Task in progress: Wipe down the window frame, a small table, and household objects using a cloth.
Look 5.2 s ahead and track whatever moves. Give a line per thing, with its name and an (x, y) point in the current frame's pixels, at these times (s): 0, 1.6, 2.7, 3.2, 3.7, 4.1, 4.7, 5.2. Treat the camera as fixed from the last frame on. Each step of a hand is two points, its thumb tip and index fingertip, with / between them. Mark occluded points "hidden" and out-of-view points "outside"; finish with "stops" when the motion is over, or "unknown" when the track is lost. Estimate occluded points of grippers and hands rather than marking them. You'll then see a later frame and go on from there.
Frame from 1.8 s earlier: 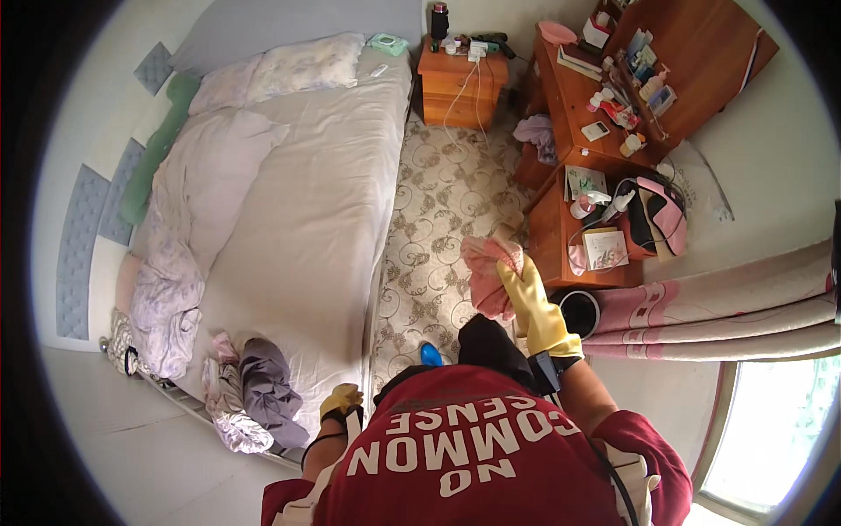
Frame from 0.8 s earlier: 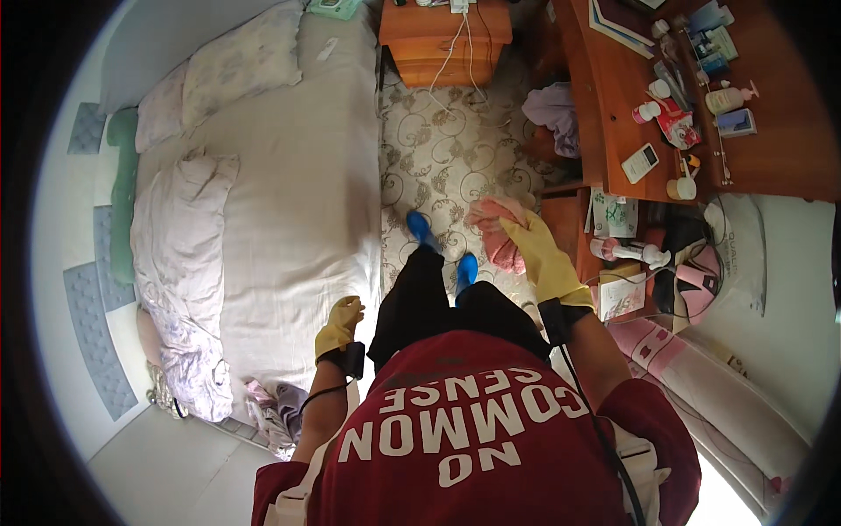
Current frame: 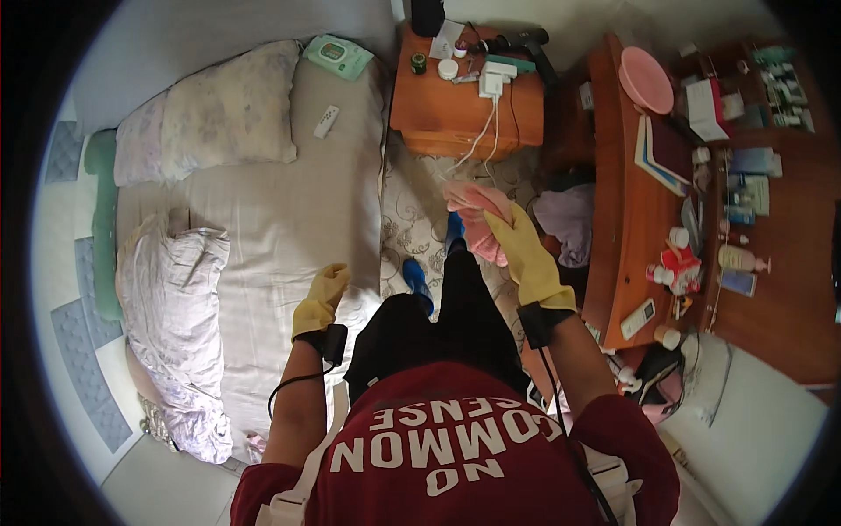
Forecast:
pink cleaning cloth: (478, 218) (421, 118) (436, 105) (438, 100) (419, 99) (408, 103) (452, 110) (434, 135)
small dark green jar: (419, 62) (413, 67) (415, 72) (412, 82) (389, 79) (394, 43) (418, 40) (422, 36)
left hand: (345, 270)/(344, 267) (420, 79)/(412, 69) (419, 91)/(416, 70) (421, 97)/(415, 86) (399, 97)/(393, 91) (400, 57)/(394, 55) (418, 55)/(415, 48) (444, 84)/(440, 65)
right hand: (491, 214)/(489, 198) (417, 133)/(418, 120) (431, 120)/(434, 102) (438, 109)/(442, 93) (414, 110)/(418, 101) (404, 116)/(404, 104) (450, 129)/(459, 109) (434, 142)/(437, 140)

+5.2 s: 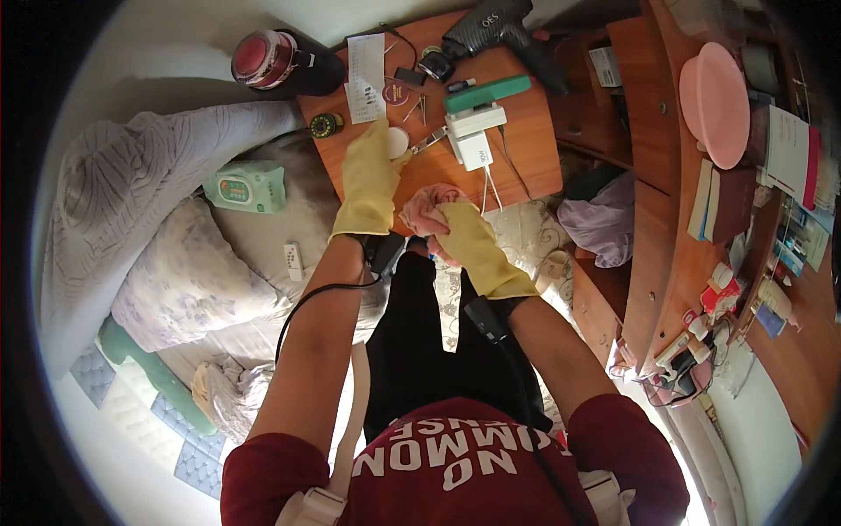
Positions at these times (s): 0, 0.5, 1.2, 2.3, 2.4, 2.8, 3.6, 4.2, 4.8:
pink cleaning cloth: (428, 213) (411, 189) (428, 194) (427, 156) (424, 160) (416, 131) (530, 202) (513, 161) (533, 174)
small round white jar: (394, 142) (387, 140) (376, 138) hidden hidden hidden (374, 136) stops
metal nail clipper: (428, 141) (428, 141) (428, 141) (390, 122) (387, 120) (381, 99) (365, 112) stops
left hand: (411, 151)/(391, 119) (397, 201)/(392, 172) (389, 149)/(371, 120) (397, 135)/(382, 143) (398, 130)/(382, 139) (387, 107)/(380, 116) (457, 152)/(423, 123) (494, 134)/(474, 86) (498, 136)/(476, 87)
right hand: (434, 229)/(434, 215) (409, 219)/(410, 190) (449, 216)/(459, 205) (419, 175)/(427, 154) (422, 181)/(429, 160) (405, 155)/(417, 130) (544, 224)/(558, 187) (497, 203)/(495, 181) (535, 199)/(531, 178)

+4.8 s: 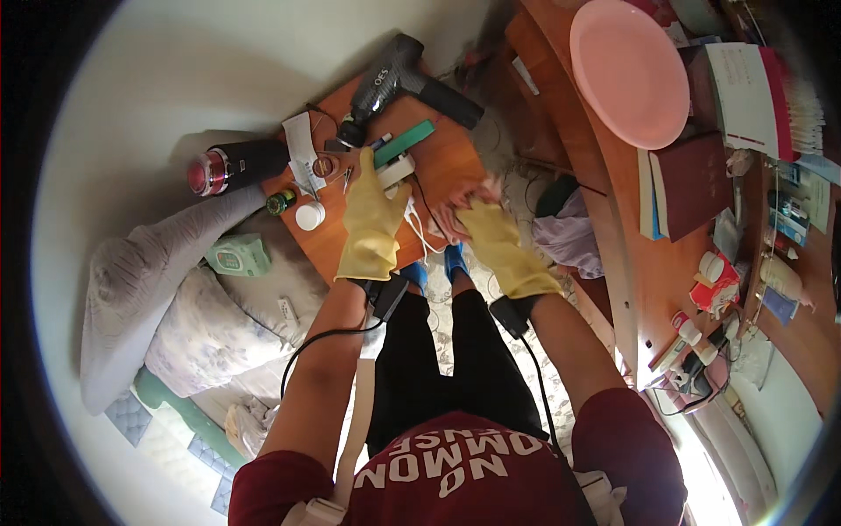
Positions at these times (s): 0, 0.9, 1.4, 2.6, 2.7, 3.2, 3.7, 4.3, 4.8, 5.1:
pink cleaning cloth: (464, 208) (408, 99) (489, 166) (434, 88) (382, 112) (334, 120) (366, 59) (344, 94) (386, 86) (408, 58)
black massage gun: (389, 80) (389, 80) (389, 77) (393, 146) (413, 175) (434, 221) (409, 237) (410, 240) (392, 239) (392, 203)
left hand: (407, 187)/(375, 148) (375, 116)/(369, 101) (431, 105)/(431, 76) (430, 186)/(420, 164) (428, 200)/(426, 175) (446, 241)/(444, 206) (413, 266)/(418, 241) (415, 262)/(419, 243) (394, 250)/(404, 240) (405, 212)/(416, 190)
right hand: (471, 232)/(463, 212) (421, 92)/(414, 82) (495, 176)/(508, 149) (454, 152)/(435, 94) (418, 162)/(373, 119) (386, 188)/(348, 166) (379, 86)/(362, 71) (353, 110)/(342, 99) (416, 86)/(421, 77) (411, 67)/(403, 51)

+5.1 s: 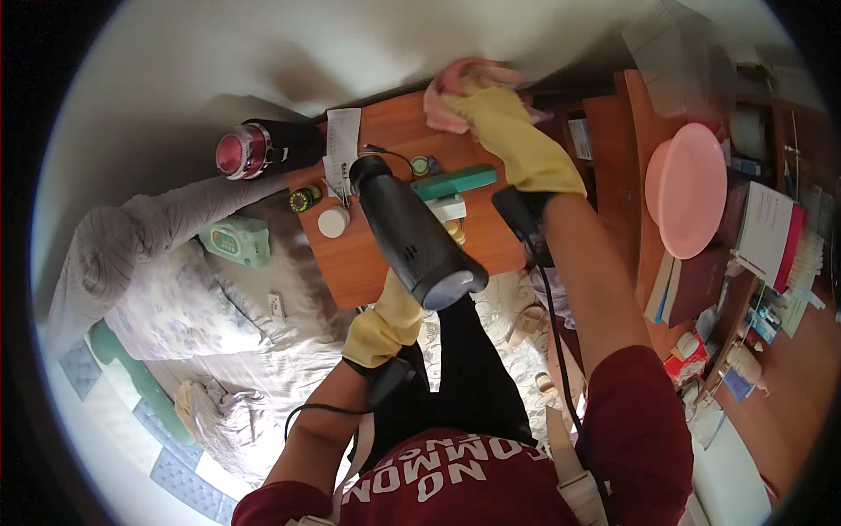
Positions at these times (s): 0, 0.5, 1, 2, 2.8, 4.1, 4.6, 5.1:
pink cleaning cloth: (463, 92) (517, 114) (547, 262) (501, 271) (351, 302) (382, 318) (405, 396) (572, 404)
black massage gun: (414, 237) (415, 129) (441, 103) (445, 116) stops
left hand: (440, 258)/(452, 236) (453, 151)/(447, 148) (462, 149)/(475, 113) (344, 278)/(348, 281) (315, 330)/(319, 327) (335, 332)/(339, 327) (383, 352)/(406, 336) (557, 393)/(553, 387)
right hand: (464, 102)/(461, 83) (537, 155)/(540, 118) (546, 290)/(559, 258) (500, 293)/(505, 274) (337, 308)/(345, 299) (375, 325)/(379, 310) (425, 431)/(412, 406) (555, 423)/(594, 397)

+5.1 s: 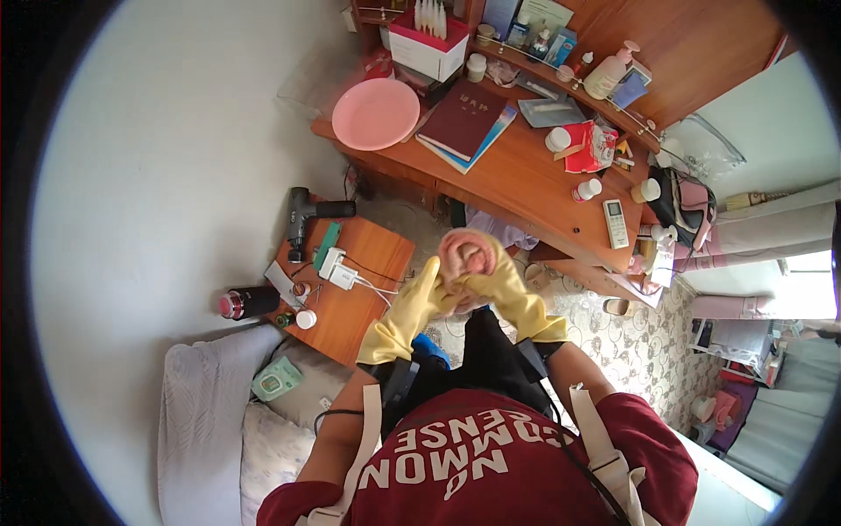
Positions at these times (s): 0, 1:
pink cleaning cloth: (465, 260) (513, 189)
pink plastic basin: (376, 113) (368, 129)
left hand: (430, 262)/(456, 267) (360, 172)/(354, 167)
right hand: (463, 282)/(459, 238) (516, 205)/(515, 174)

